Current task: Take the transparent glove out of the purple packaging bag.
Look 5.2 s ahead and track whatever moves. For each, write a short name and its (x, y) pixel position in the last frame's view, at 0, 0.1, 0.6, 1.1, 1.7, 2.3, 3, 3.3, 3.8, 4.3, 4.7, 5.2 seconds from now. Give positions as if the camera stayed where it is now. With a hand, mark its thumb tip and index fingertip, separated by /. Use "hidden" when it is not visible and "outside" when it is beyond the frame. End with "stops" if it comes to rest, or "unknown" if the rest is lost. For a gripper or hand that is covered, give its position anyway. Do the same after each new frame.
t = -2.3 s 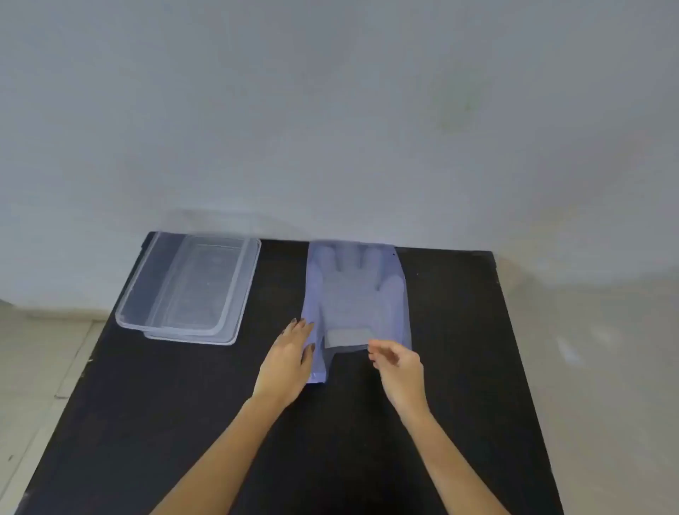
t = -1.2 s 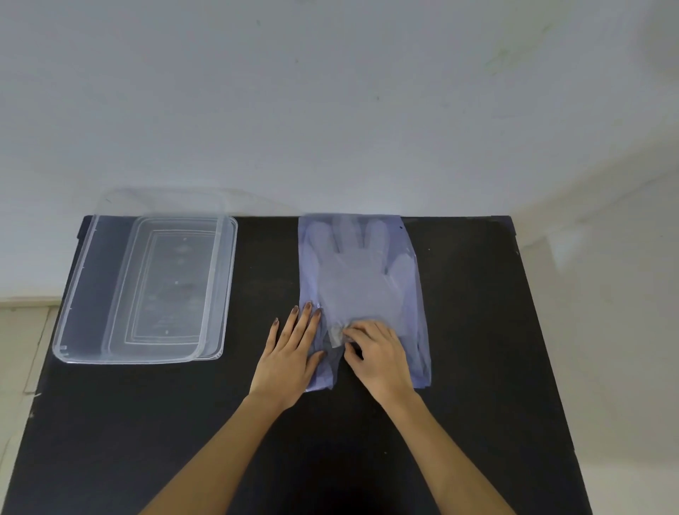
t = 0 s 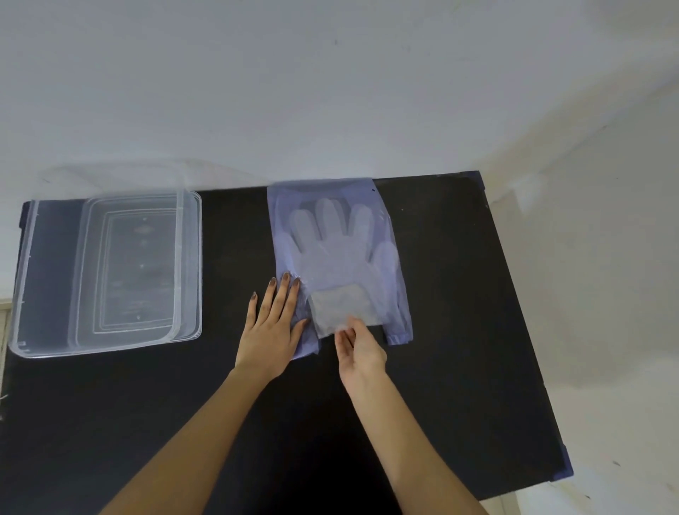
transparent plastic glove: (337, 265) (338, 265) (339, 267) (339, 267) (338, 268) (340, 283) (346, 327) (357, 341) (367, 331) (378, 352) (419, 405) (452, 400)
left hand: (304, 320)/(291, 281) (304, 319)/(292, 281) (304, 320)/(292, 281) (304, 320)/(292, 281) (304, 320)/(291, 281) (306, 319)/(293, 281) (305, 321)/(293, 281) (305, 320)/(295, 281) (353, 272)/(363, 247) (363, 275)/(373, 247) (363, 274)/(371, 245) (410, 317)/(421, 306)
right hand: (343, 319)/(344, 321) (346, 314)/(350, 315) (360, 323)/(357, 325) (353, 311)/(362, 314) (352, 302)/(364, 314) (349, 323)/(356, 325) (367, 377)/(368, 371) (397, 378)/(398, 368) (396, 361)/(397, 355) (406, 387)/(407, 382) (451, 407)/(449, 397) (476, 386)/(482, 358)

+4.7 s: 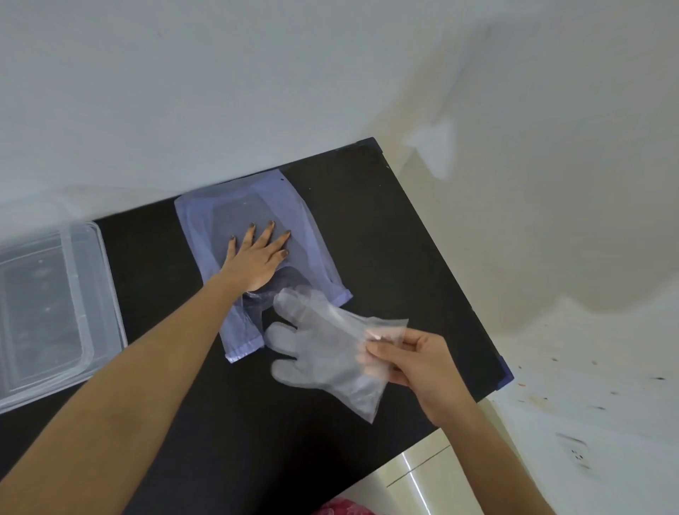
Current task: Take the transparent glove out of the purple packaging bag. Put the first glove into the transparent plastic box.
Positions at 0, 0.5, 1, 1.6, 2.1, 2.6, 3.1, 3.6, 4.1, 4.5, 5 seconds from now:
transparent plastic glove: (331, 348) (344, 326) (322, 323) (322, 395) (325, 405) (326, 401) (326, 403) (326, 405) (327, 408) stops
left hand: (284, 256)/(285, 228) (301, 272)/(317, 262) (267, 369)/(280, 350) (306, 444)/(308, 420) (319, 474)/(305, 451) (352, 500)/(342, 460) (346, 489)/(345, 471) (344, 487)/(344, 475) (339, 473)/(340, 465) (329, 465)/(332, 452) (340, 464)/(344, 455)
right hand: (369, 344)/(368, 337) (366, 312)/(373, 289) (348, 305)/(351, 280) (377, 402)/(380, 388) (388, 414)/(389, 396) (395, 429)/(379, 410) (385, 434)/(371, 417) (385, 436)/(371, 418) (370, 450)/(369, 419) (370, 445)/(367, 412) (384, 444)/(373, 433)

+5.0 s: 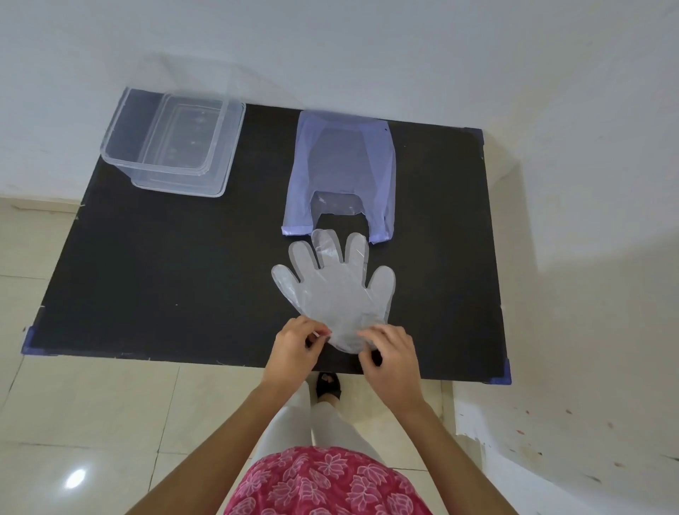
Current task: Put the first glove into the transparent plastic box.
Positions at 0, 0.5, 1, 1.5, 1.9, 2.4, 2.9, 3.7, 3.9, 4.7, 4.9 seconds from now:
transparent plastic glove: (335, 295) (338, 295) (338, 285) (337, 272) (326, 261) (306, 263) (273, 265) (98, 213) (70, 176) (112, 9) outside
left hand: (324, 337)/(330, 333) (319, 335)/(324, 328) (314, 310)/(322, 306) (308, 279)/(314, 268) (293, 242)/(297, 226) (291, 237)/(295, 227) (252, 246)/(258, 238) (72, 159)/(73, 148) (36, 117)/(37, 107) outside outside
right hand: (365, 346)/(360, 334) (341, 369)/(335, 353) (342, 375)/(333, 358) (355, 281)/(376, 248) (358, 224)/(357, 221) (285, 235)/(292, 174) (232, 193)/(230, 185) (133, 176)/(146, 151) (117, 123)/(123, 121) outside outside

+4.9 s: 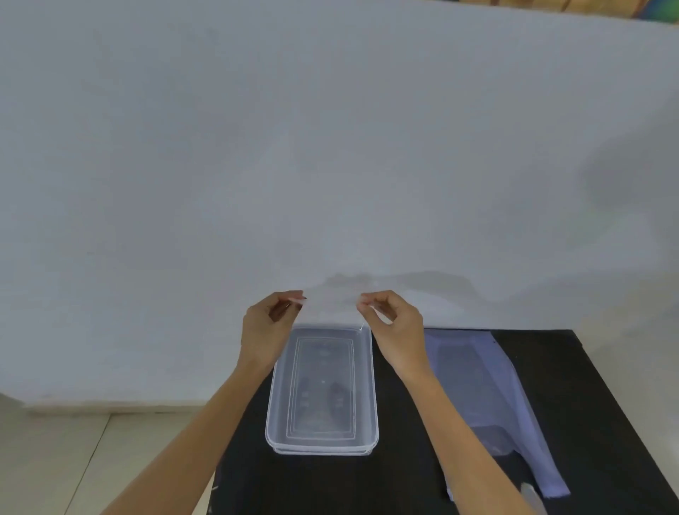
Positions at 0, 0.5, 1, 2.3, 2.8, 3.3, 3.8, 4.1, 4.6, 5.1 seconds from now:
transparent plastic glove: (331, 308) (326, 341) (324, 360) (331, 386) (330, 386) (330, 386) (330, 383) stops
left hand: (297, 303)/(304, 298) (292, 383)/(296, 373) (290, 397)/(299, 389) (326, 382)/(325, 370) (342, 393)/(333, 352) (349, 394)/(340, 352) (340, 387)/(334, 372) (319, 435)/(311, 415) (319, 420)/(314, 419) (321, 399)/(320, 393)
right hand: (362, 305)/(362, 302) (350, 379)/(349, 375) (346, 387)/(345, 386) (360, 415)/(341, 419) (369, 387)/(374, 367) (369, 380)/(374, 364) (369, 379)/(375, 364) (374, 377)/(376, 363) (376, 383)/(375, 369) (373, 389)/(374, 373)

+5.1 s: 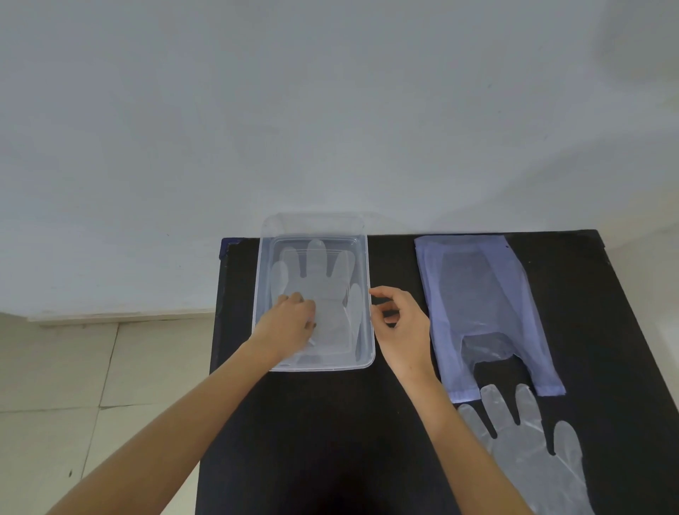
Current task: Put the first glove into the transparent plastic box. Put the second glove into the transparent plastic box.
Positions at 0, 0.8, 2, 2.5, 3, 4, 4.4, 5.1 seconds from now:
transparent plastic glove: (317, 298) (319, 314) (312, 300) (311, 301) stops
transparent plastic glove: (528, 461) (528, 461) (528, 461) (528, 461) (528, 461) (528, 461) (532, 473) (551, 481)
left hand: (312, 318)/(311, 311) (306, 337)/(310, 322) (264, 316)/(259, 286) (264, 318)/(255, 286) (263, 322)/(263, 295) outside/(500, 503) outside (522, 498)/(513, 488)
right hand: (369, 309)/(371, 291) (375, 336)/(371, 318) (274, 273)/(277, 272) (279, 275)/(290, 262) (296, 282)/(288, 263) outside/(602, 495) outside (610, 467)/(611, 454)

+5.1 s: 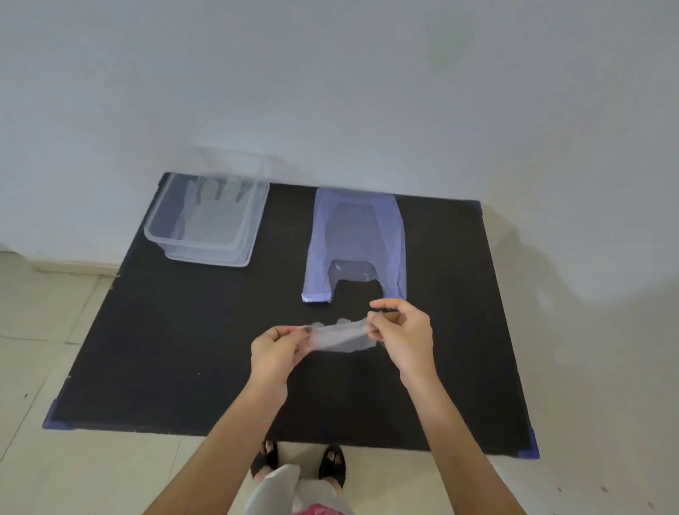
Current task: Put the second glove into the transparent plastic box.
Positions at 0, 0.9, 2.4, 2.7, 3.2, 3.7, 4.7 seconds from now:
transparent plastic glove: (342, 334) (205, 151) (185, 170) (184, 174) (178, 166) (190, 153) (187, 150)
left hand: (307, 333)/(305, 330) (168, 122)/(173, 123) (170, 202)/(181, 197) (171, 204)/(181, 196) (178, 181)/(183, 188) (199, 170)/(202, 176) (177, 191)/(179, 160)
right hand: (372, 313)/(373, 302) (234, 111)/(227, 101) (220, 215)/(223, 211) (221, 216)/(223, 212) (207, 175)/(208, 171) (198, 143)/(195, 137) (215, 195)/(216, 185)

